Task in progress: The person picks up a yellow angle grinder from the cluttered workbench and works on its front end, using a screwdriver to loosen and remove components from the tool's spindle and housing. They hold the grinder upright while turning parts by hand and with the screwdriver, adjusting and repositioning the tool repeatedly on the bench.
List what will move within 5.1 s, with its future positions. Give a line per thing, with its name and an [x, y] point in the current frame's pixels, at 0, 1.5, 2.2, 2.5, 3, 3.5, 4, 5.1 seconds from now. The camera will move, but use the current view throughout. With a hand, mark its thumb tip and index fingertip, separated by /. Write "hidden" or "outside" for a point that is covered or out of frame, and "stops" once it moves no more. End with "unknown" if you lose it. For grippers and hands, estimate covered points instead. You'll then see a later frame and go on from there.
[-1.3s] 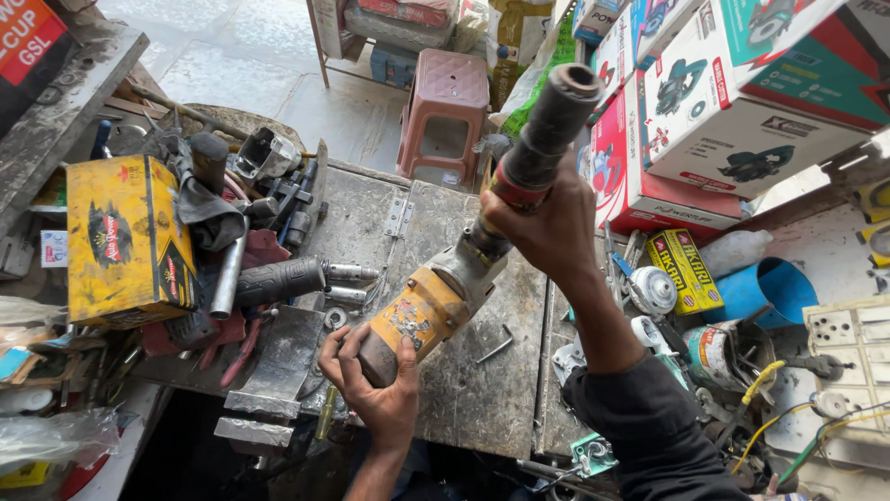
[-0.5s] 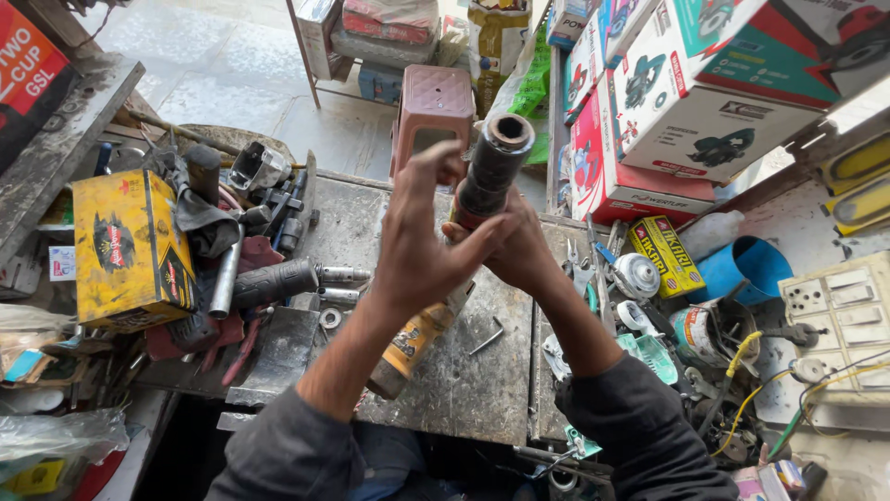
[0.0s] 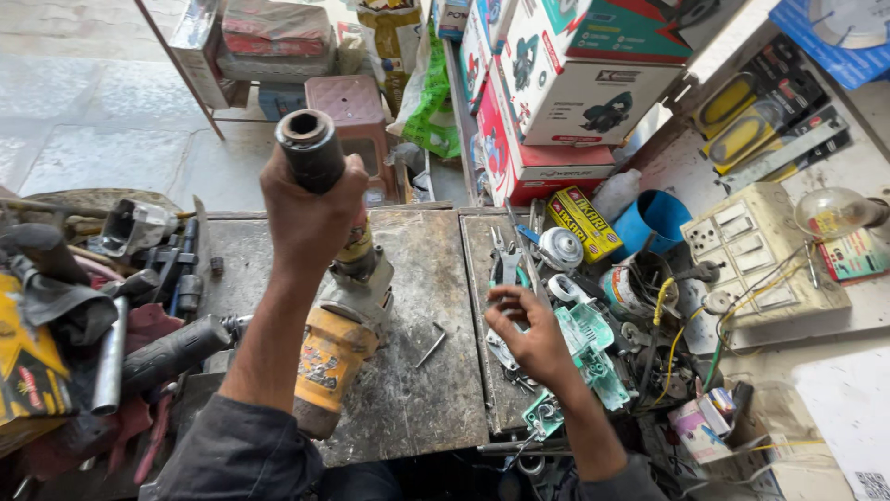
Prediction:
yellow angle grinder with black cylindrical attachment: [353, 278] [367, 278] [369, 276] [373, 275] [364, 287] stops
black-handled screwdriver: hidden [557, 241] [411, 188] [407, 175] [396, 203] [400, 199] [397, 194] [403, 202]
left hand: [358, 165]/[339, 162] [390, 167]/[372, 141] [384, 162]/[367, 138] [391, 165]/[372, 141] [369, 166]/[362, 137] [358, 165]/[362, 151] [356, 157]/[358, 144] [364, 159]/[362, 149]
right hand: [484, 317]/[486, 296] [558, 236]/[568, 202] [416, 182]/[418, 132] [407, 192]/[405, 139] [408, 171]/[402, 141] [417, 106]/[414, 144] [426, 104]/[410, 138] [427, 112]/[418, 137]

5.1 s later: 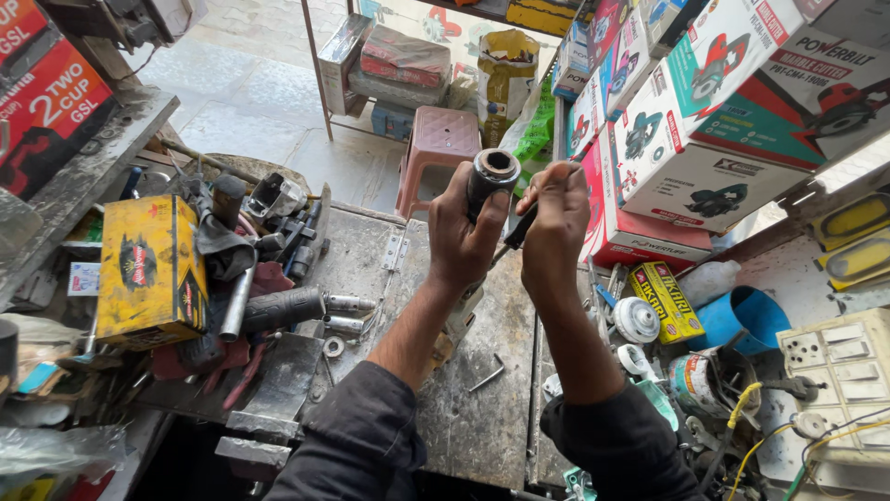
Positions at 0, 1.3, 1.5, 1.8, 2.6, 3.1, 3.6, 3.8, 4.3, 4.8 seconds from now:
right hand: [562, 165]/[545, 184] [564, 180]/[544, 194] [568, 143]/[538, 182] [552, 177]/[537, 189] [580, 145]/[549, 183] [583, 147]/[560, 202] [567, 145]/[551, 194] [531, 167]/[523, 179] [528, 196]/[521, 169] [526, 200]/[522, 170]

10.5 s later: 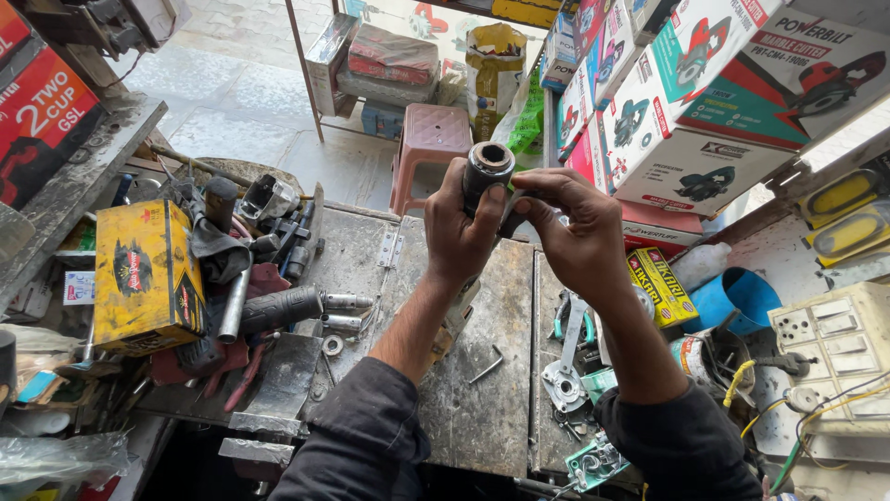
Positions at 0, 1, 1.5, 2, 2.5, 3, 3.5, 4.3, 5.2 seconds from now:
right hand: [516, 205]/[517, 176] [527, 199]/[524, 167] [528, 197]/[530, 154] [527, 199]/[522, 173] [523, 206]/[521, 174] [514, 218]/[515, 190] [528, 209]/[523, 172] stops

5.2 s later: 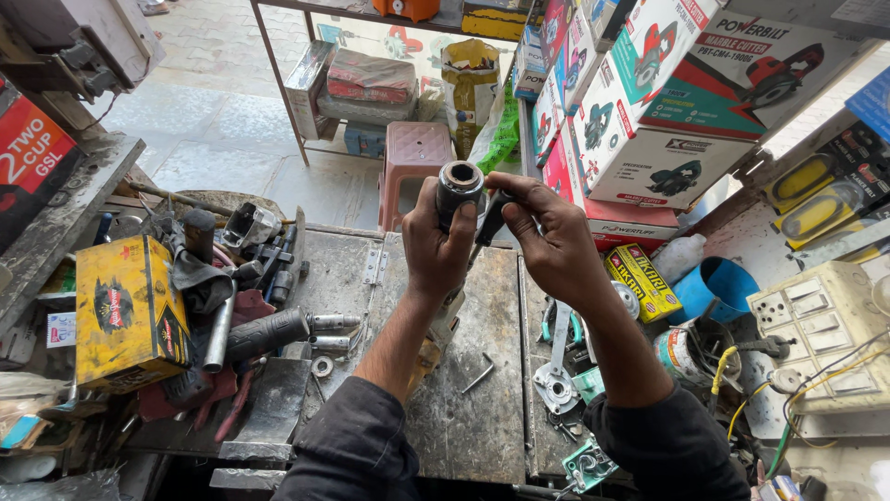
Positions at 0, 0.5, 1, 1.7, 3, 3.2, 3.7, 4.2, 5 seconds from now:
black-handled screwdriver: [488, 228] [489, 234] [486, 228] [486, 226] [486, 230] [488, 231] [489, 220] [530, 235] [513, 375]
right hand: [501, 212]/[491, 181] [495, 214]/[496, 181] [500, 207]/[494, 180] [500, 206]/[491, 179] [496, 210]/[491, 172] [495, 213]/[489, 179] [493, 214]/[489, 168] [549, 210]/[555, 178] [477, 285]/[478, 268]

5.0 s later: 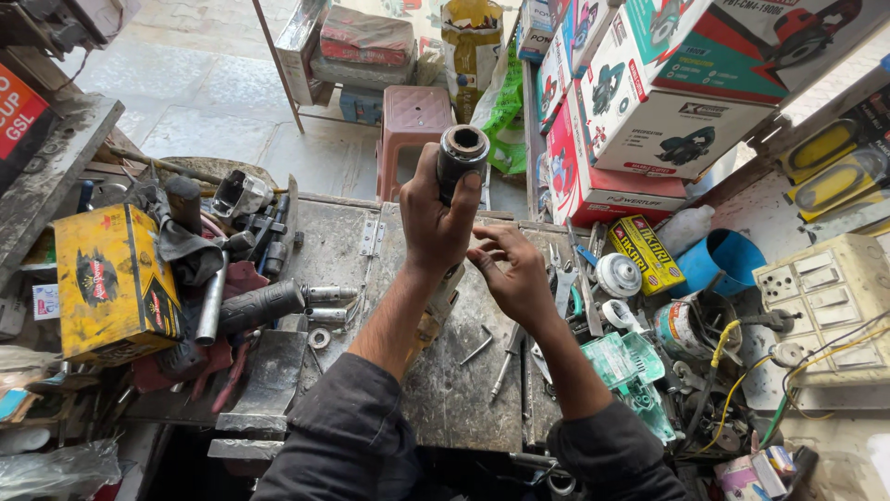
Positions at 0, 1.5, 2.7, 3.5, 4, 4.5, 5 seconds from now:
yellow angle grinder with black cylindrical attachment: [448, 283] [431, 279] [436, 263] [439, 269] stops
black-handled screwdriver: [512, 348] [510, 357] [462, 230] [450, 235] [485, 229] [464, 251] [463, 252]
left hand: [476, 173]/[460, 172] [463, 192]/[447, 156] [455, 283]/[421, 234] [456, 283]/[424, 236] stops
right hand: [476, 257]/[478, 240] [502, 324]/[526, 302] [464, 221]/[491, 179] [465, 219]/[459, 189] [504, 192]/[490, 208] [504, 193]/[479, 221] [524, 193]/[498, 228]

